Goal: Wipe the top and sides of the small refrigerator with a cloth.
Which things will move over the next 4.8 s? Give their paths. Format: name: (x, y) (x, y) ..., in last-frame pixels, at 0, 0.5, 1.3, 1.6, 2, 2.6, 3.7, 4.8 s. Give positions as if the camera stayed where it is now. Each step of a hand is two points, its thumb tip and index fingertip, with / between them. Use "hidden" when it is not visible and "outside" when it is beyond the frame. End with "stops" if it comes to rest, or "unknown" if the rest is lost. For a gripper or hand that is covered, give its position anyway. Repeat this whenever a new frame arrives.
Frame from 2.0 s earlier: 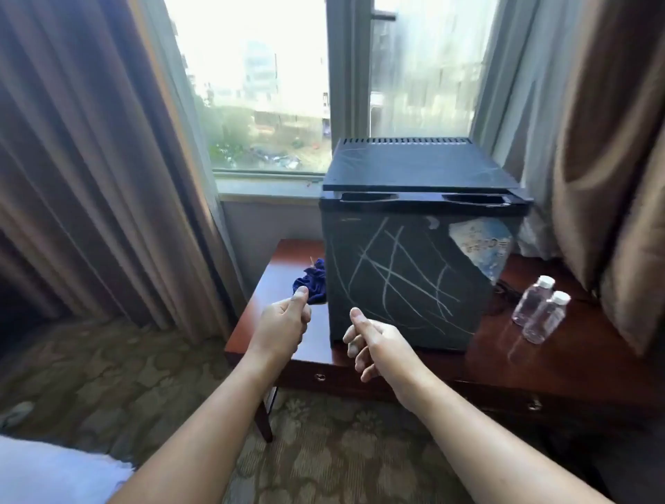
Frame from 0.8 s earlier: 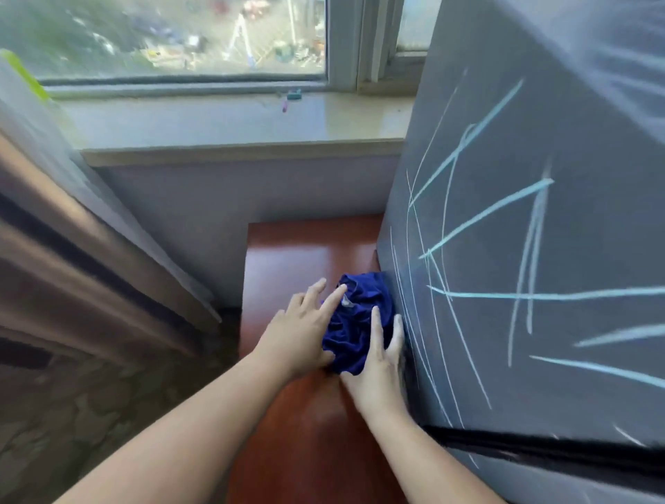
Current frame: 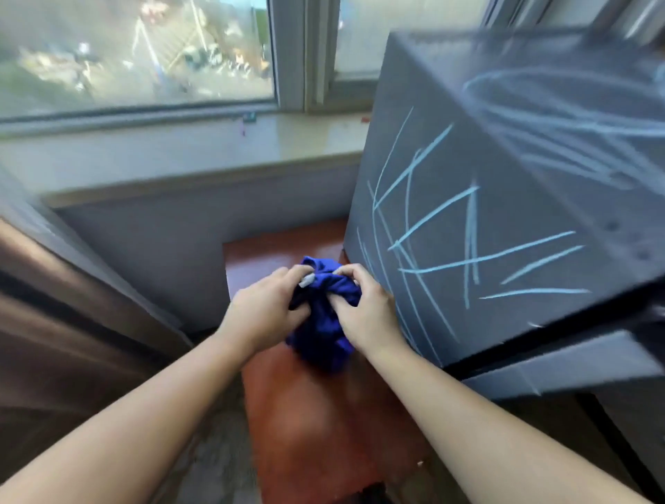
dark blue cloth: (323, 310) outside outside outside (536, 109) (516, 75) outside outside

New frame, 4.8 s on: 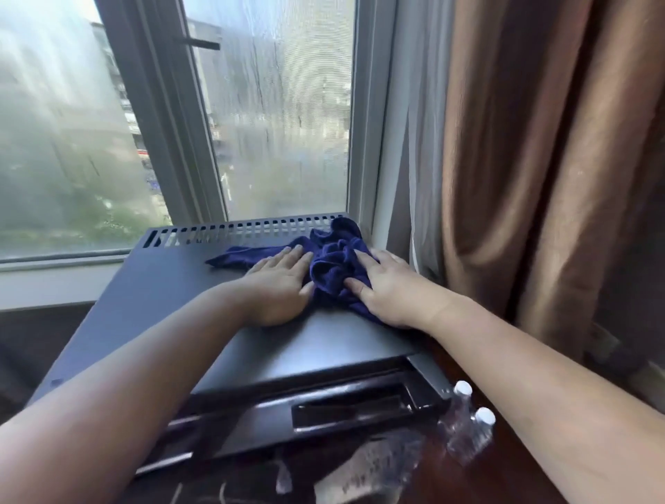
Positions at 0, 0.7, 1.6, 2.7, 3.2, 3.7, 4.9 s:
dark blue cloth: (330, 266) (300, 305) (257, 222) (334, 364) (331, 431) (40, 492) (313, 491)
left hand: (316, 278)/(312, 247) (303, 283)/(316, 250) (253, 233)/(258, 202) (329, 389)/(339, 317) (335, 475)/(348, 377) outside/(55, 439) outside
right hand: (343, 278)/(353, 245) (321, 332)/(324, 274) (265, 233)/(262, 195) (364, 383)/(334, 311) (384, 461)/(327, 377) outside/(85, 419) outside

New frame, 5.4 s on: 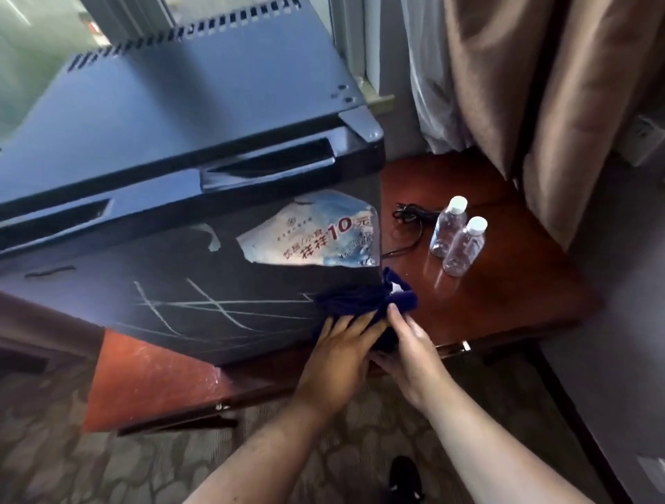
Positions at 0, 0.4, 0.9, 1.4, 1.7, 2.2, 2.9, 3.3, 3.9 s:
dark blue cloth: (369, 307) (270, 324) outside (181, 351) (228, 368) (365, 325) (271, 340) (133, 358) (240, 339)
left hand: (365, 357)/(388, 315) (248, 330)/(246, 333) outside (172, 367)/(153, 352) (211, 382)/(212, 372) (347, 332)/(345, 326) (241, 352)/(243, 351) (110, 365)/(112, 357) (217, 346)/(215, 346)
right hand: (390, 309)/(380, 304) (293, 319)/(293, 320) (36, 292)/(79, 285) (196, 356)/(209, 336) (248, 373)/(250, 352) (385, 329)/(385, 313) (285, 333)/(289, 328) (154, 349)/(160, 353) (266, 341)/(265, 334)

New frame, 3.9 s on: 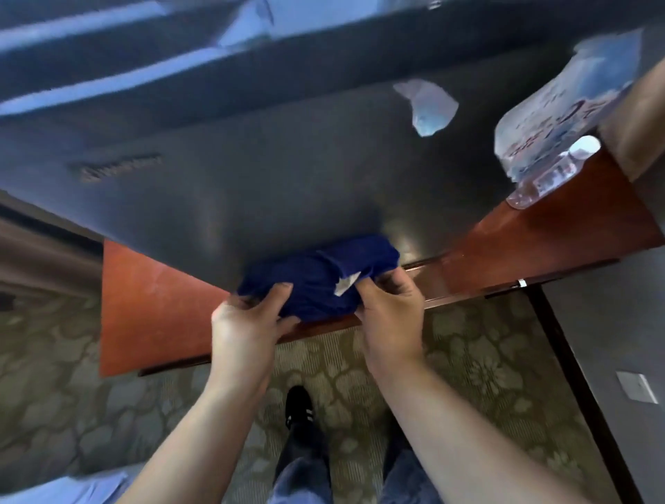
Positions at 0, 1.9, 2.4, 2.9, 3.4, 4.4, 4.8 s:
dark blue cloth: (320, 277) outside outside (319, 259) (458, 240) (539, 172) (578, 88)
right hand: (350, 279)/(355, 271) outside unknown

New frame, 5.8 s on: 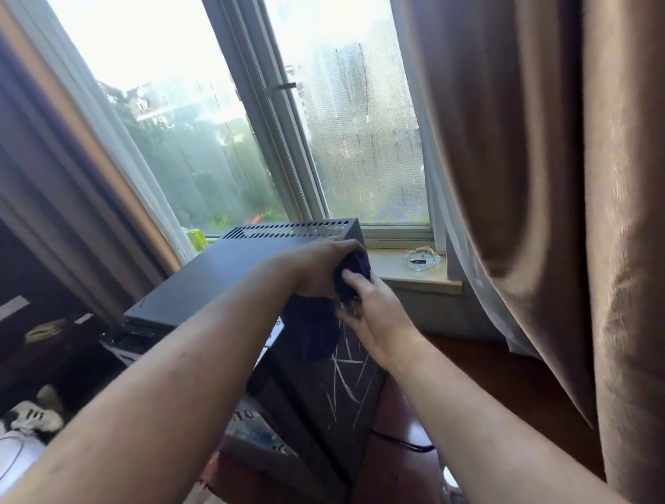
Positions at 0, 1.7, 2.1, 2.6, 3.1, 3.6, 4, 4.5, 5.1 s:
dark blue cloth: (330, 296) (334, 320) (332, 367) (311, 395) (339, 326) (359, 267) (369, 259) (337, 399) (324, 424)
left hand: (346, 299)/(363, 259) (320, 340)/(353, 280) (323, 369)/(351, 342) (297, 376)/(327, 346) (326, 358)/(366, 294) (346, 249)/(377, 241) (363, 248)/(386, 246) (326, 384)/(345, 383) (305, 427)/(335, 391)
right hand: (343, 274)/(338, 268) (328, 342)/(333, 298) (317, 382)/(346, 346) (305, 397)/(315, 368) (315, 327)/(342, 303) (350, 271)/(370, 259) (364, 273)/(377, 253) (327, 413)/(349, 379) (316, 433)/(345, 399)

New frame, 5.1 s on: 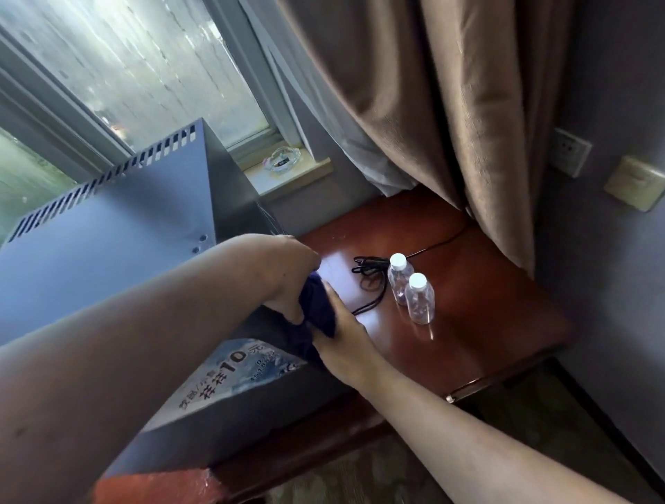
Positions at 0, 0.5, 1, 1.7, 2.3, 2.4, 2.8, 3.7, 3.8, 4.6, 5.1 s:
dark blue cloth: (314, 312) (293, 243) (277, 196) (307, 277) (302, 221) (318, 257) (319, 287) (332, 311) (332, 275) (327, 264) (333, 279)
left hand: (304, 320)/(305, 278) (283, 265)/(300, 214) (256, 196)/(277, 183) (299, 274)/(317, 279) (288, 232)/(297, 229) (297, 259)/(306, 254) (297, 286)/(312, 289) (322, 304)/(317, 299) (323, 280)/(321, 274) (316, 269)/(321, 252) (325, 292)/(322, 278)
right hand: (311, 328)/(314, 283) (279, 256)/(284, 224) (315, 215)/(320, 210) (348, 232)/(342, 236) (357, 234)/(347, 240) (360, 238)/(350, 246) (351, 255)/(341, 264) (360, 285)/(361, 288) (360, 285)/(361, 288) (360, 294)/(354, 300) (376, 324)/(369, 332)

